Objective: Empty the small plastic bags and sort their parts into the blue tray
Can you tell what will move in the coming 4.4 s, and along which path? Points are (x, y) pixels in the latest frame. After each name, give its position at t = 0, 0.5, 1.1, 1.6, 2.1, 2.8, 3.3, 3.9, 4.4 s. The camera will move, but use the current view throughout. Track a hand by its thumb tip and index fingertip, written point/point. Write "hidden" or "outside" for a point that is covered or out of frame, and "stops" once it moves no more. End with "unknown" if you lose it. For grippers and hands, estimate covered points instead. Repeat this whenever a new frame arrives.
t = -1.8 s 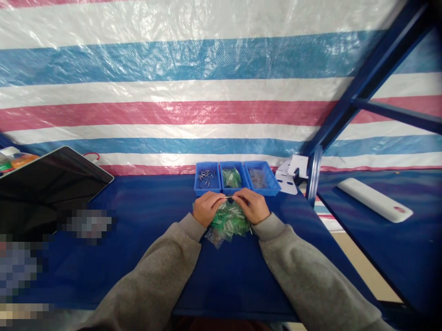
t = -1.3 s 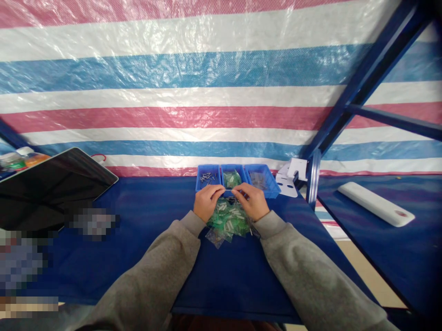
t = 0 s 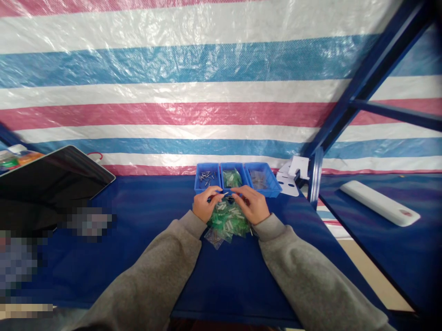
small metal screw: (227, 193) (228, 194) (222, 194) (226, 194) (227, 194) (222, 185) (225, 197) (210, 173) hidden
left hand: (223, 196)/(223, 191) (224, 197)/(224, 193) (217, 188)/(216, 191) (225, 197)/(222, 189) (223, 193)/(221, 193) (218, 192)/(224, 183) (224, 197)/(223, 188) (205, 176)/(208, 173) (215, 192)/(218, 192)
right hand: (235, 197)/(230, 192) (234, 197)/(232, 197) (236, 195)/(231, 196) (233, 199)/(227, 193) (234, 197)/(231, 197) (236, 196)/(232, 196) (231, 201)/(227, 200) (236, 196)/(231, 197) (225, 213)/(223, 202)

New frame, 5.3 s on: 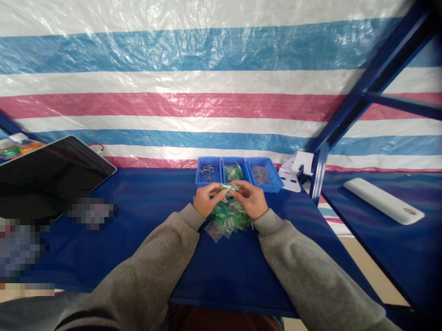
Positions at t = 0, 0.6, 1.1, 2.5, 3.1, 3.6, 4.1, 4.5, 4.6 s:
left hand: (226, 194)/(226, 190) (222, 188)/(221, 180) (224, 191)/(224, 188) (225, 192)/(224, 191) (222, 191)/(224, 187) (219, 186)/(224, 186) (223, 189)/(218, 179) (223, 189)/(220, 184) (222, 187)/(217, 179)
right hand: (231, 193)/(231, 185) (237, 193)/(229, 186) (235, 192)/(231, 186) (234, 192)/(232, 188) (235, 192)/(232, 189) (237, 191)/(230, 187) stops

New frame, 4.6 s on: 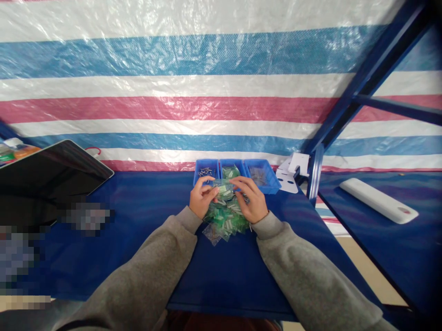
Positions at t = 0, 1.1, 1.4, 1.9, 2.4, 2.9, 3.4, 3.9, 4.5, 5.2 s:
small green plastic bag: (224, 188) (223, 188) (226, 189) (235, 188) (231, 174) hidden hidden hidden hidden hidden
left hand: (220, 190)/(215, 181) (219, 190)/(215, 183) (223, 195)/(220, 192) (211, 185)/(210, 185) (212, 186)/(212, 186) (217, 191)/(216, 191) (220, 194)/(221, 189) (219, 194)/(223, 191) (221, 194)/(219, 197) (222, 194)/(219, 189)
right hand: (238, 193)/(230, 183) (235, 194)/(228, 187) (234, 193)/(231, 188) (242, 185)/(238, 183) (241, 186)/(237, 178) (231, 198)/(230, 198) (229, 195)/(228, 194) (231, 193)/(228, 193) (227, 197)/(225, 199) (228, 198)/(224, 194)

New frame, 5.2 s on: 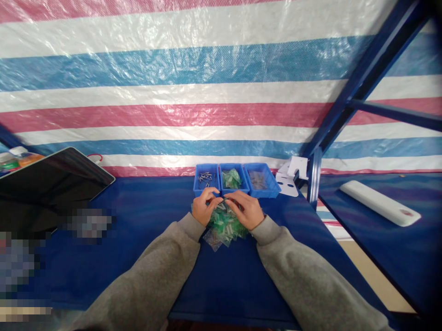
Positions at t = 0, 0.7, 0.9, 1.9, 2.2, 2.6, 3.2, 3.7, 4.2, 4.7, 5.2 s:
small metal screw: (223, 199) (225, 200) (223, 198) (223, 199) (226, 198) (224, 199) (224, 197) (225, 199) (223, 200) (211, 172) hidden
left hand: (222, 199)/(219, 194) (221, 198)/(221, 203) (223, 200)/(224, 199) (220, 199)/(223, 193) (222, 199)/(223, 199) (220, 198)/(218, 209) (219, 199)/(220, 199) (219, 198)/(220, 196) (221, 199)/(223, 194) (207, 180)/(211, 181) (212, 204)/(207, 199)
right hand: (229, 203)/(224, 198) (230, 200)/(228, 201) (230, 199)/(228, 200) (230, 201)/(226, 199) (232, 199)/(229, 201) (229, 201)/(227, 202) (233, 198)/(229, 198) (231, 201)/(227, 195) (230, 202)/(227, 203) (236, 196)/(232, 199) (233, 198)/(233, 200)

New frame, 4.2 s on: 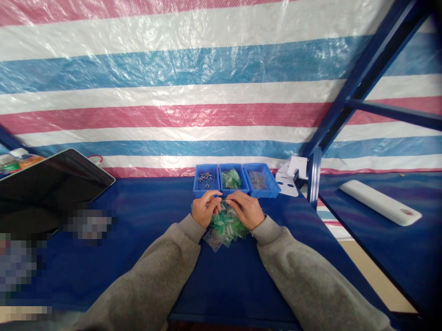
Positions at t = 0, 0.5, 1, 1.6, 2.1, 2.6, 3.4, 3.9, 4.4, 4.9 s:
small metal screw: (222, 200) (210, 172) hidden hidden hidden hidden hidden hidden hidden hidden
left hand: (220, 199)/(222, 194) (206, 179)/(210, 180) (212, 204)/(207, 199) (225, 193)/(228, 191) (225, 196)/(220, 187) (224, 200)/(227, 193) (220, 197)/(223, 200) (227, 201)/(226, 194) (221, 196)/(225, 195) (221, 197)/(217, 188)
right hand: (230, 202)/(227, 203) (236, 196)/(231, 199) (233, 197)/(232, 200) (232, 197)/(231, 196) (229, 201)/(228, 191) (234, 198)/(233, 182) (230, 202)/(228, 199) (233, 199)/(231, 201) (234, 199)/(230, 197) (238, 197)/(232, 186)

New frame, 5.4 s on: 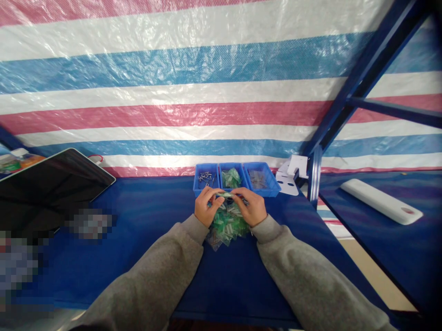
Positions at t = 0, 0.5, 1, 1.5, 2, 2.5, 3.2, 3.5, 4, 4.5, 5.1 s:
small green plastic bag: (225, 196) (223, 197) (223, 192) (225, 197) (224, 199) (224, 199) (236, 174) (232, 174) stops
left hand: (223, 198)/(224, 194) (221, 196)/(218, 188) (222, 198)/(214, 185) (225, 198)/(223, 196) (214, 194)/(222, 196) (216, 193)/(220, 194) (209, 190)/(209, 185) (210, 191)/(211, 188) (215, 193)/(216, 191) stops
right hand: (234, 196)/(230, 194) (236, 197)/(227, 193) (238, 194)/(231, 185) (234, 197)/(231, 193) (234, 196)/(231, 195) (234, 197)/(229, 195) (244, 184)/(245, 176) (236, 194)/(236, 194) (231, 201)/(231, 199) (230, 199)/(231, 200) (234, 196)/(234, 196)

